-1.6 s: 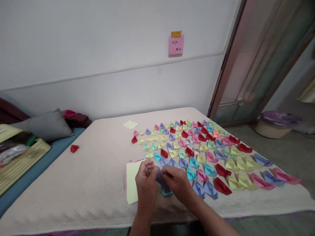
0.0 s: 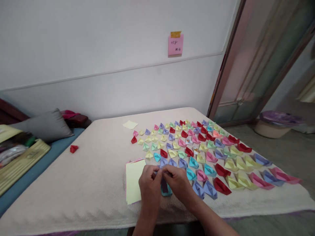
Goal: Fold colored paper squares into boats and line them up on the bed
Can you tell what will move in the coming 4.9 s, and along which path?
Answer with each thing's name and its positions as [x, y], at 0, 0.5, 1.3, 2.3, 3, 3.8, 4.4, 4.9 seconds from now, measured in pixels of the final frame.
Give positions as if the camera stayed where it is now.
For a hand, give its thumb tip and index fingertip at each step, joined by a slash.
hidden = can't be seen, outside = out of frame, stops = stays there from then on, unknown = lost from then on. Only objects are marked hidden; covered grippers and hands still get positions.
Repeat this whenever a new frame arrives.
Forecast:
lavender paper folded into a boat: [163, 180] [163, 183] [164, 182] [165, 183] [166, 186] [166, 184] [165, 181] [175, 164]
left hand: [160, 169]/[161, 171] [158, 167]/[160, 174] [157, 167]/[157, 165] [159, 172]/[160, 171] [162, 174]/[161, 177] [157, 168]/[158, 179] [156, 169]/[156, 176] [144, 172]/[149, 167]
right hand: [164, 172]/[163, 178] [161, 173]/[162, 181] [163, 173]/[163, 175] [162, 175]/[163, 175] [164, 178]/[165, 178] [165, 177]/[166, 177] [165, 175]/[166, 175] [176, 158]/[178, 160]

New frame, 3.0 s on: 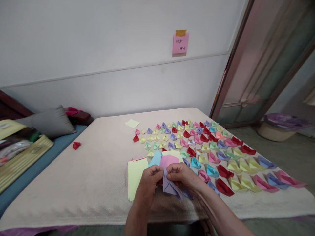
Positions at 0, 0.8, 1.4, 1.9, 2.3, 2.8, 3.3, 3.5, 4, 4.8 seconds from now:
lavender paper folded into a boat: [169, 184] [169, 182] [168, 180] [178, 163] [177, 164] [168, 177] [159, 176] [160, 175] [170, 175] [165, 173]
light blue paper square: [156, 161] [156, 161] [156, 161] [157, 167] [148, 177] [169, 185] stops
left hand: [165, 172]/[164, 176] [160, 166]/[160, 177] [159, 167]/[158, 174] [146, 170]/[152, 165] [135, 177]/[137, 176] [163, 166]/[161, 163] [154, 166]/[150, 161] [155, 168]/[151, 163] [160, 164]/[163, 171] [161, 169]/[160, 165]
right hand: [167, 176]/[168, 176] [167, 176]/[169, 176] [168, 173]/[169, 174] [179, 158]/[181, 160] [178, 158]/[181, 162] [168, 171]/[169, 172] [169, 178]/[165, 177] [169, 178]/[165, 174] [171, 167]/[173, 166] [166, 173]/[169, 172]

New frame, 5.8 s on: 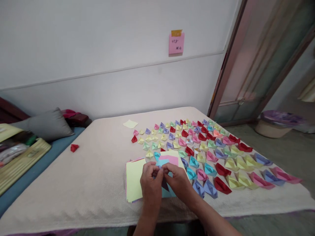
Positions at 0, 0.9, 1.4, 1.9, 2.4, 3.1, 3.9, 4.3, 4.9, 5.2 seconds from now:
lavender paper folded into a boat: [163, 178] [161, 178] [161, 179] [161, 180] [163, 179] [159, 170] [158, 169] [158, 172] [163, 173] [164, 172]
left hand: [160, 169]/[161, 172] [152, 164]/[154, 164] [156, 170]/[154, 166] [154, 165]/[155, 172] [158, 170]/[158, 172] [150, 167]/[150, 162] [151, 168]/[151, 168] [155, 170]/[157, 168] [160, 176]/[160, 162] [163, 176]/[160, 162]
right hand: [163, 173]/[161, 174] [162, 173]/[163, 169] [161, 176]/[162, 171] [162, 176]/[162, 172] [163, 174]/[163, 171] [168, 171]/[165, 165] [168, 175]/[161, 173] [165, 175]/[159, 175] [167, 172]/[166, 167] [165, 170]/[169, 170]

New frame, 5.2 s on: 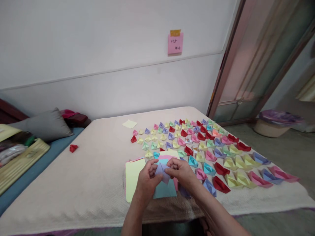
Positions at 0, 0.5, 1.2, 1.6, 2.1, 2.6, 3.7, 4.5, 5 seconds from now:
lavender paper folded into a boat: [163, 172] [162, 173] [162, 169] [163, 167] [161, 169] [166, 163] [160, 169] [158, 168] [158, 165]
left hand: [162, 176]/[159, 162] [161, 173]/[160, 170] [160, 173]/[159, 170] [162, 171]/[158, 162] [157, 166]/[159, 172] [166, 175]/[169, 167] [158, 169]/[158, 169] [158, 171]/[155, 166] [159, 168]/[158, 163]
right hand: [165, 170]/[169, 170] [166, 170]/[165, 168] [166, 170]/[165, 171] [165, 170]/[168, 173] [166, 168]/[167, 170] [169, 165]/[172, 161] [164, 169]/[164, 170] [166, 174]/[161, 173] [166, 168]/[167, 173]

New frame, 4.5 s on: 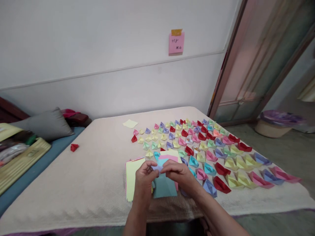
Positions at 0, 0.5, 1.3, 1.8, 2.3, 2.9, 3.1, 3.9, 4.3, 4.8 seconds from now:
lavender paper folded into a boat: [158, 168] [159, 165] [161, 167] [162, 169] [161, 166] [160, 167] [159, 166] [164, 169] [166, 169] [163, 171]
left hand: [158, 171]/[156, 166] [160, 168]/[159, 163] [169, 173]/[170, 179] [165, 170]/[165, 177] [160, 169]/[161, 174] [162, 170]/[161, 175] [162, 171]/[162, 171] [163, 170]/[162, 171] [162, 170]/[159, 163] [164, 174]/[166, 169]
right hand: [167, 174]/[162, 173] [166, 167]/[168, 173] [166, 169]/[166, 173] [167, 166]/[165, 165] [168, 169]/[166, 167] [167, 168]/[163, 165] [167, 170]/[162, 167] [168, 168]/[169, 172] [169, 165]/[167, 163] [168, 167]/[166, 166]

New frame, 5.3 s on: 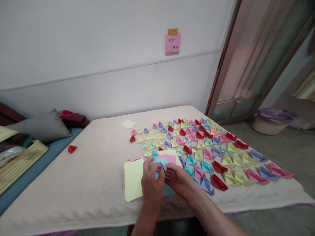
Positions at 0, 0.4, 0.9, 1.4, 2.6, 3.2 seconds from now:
left hand: [161, 169]/[164, 168] [153, 164]/[155, 165] [156, 164]/[160, 167] [156, 172]/[156, 165] [158, 171]/[161, 170] [157, 170]/[157, 164]
right hand: [165, 165]/[164, 165] [161, 171]/[160, 167] [162, 166]/[164, 170] [164, 172]/[164, 175] [165, 170]/[165, 174] [167, 166]/[165, 162]

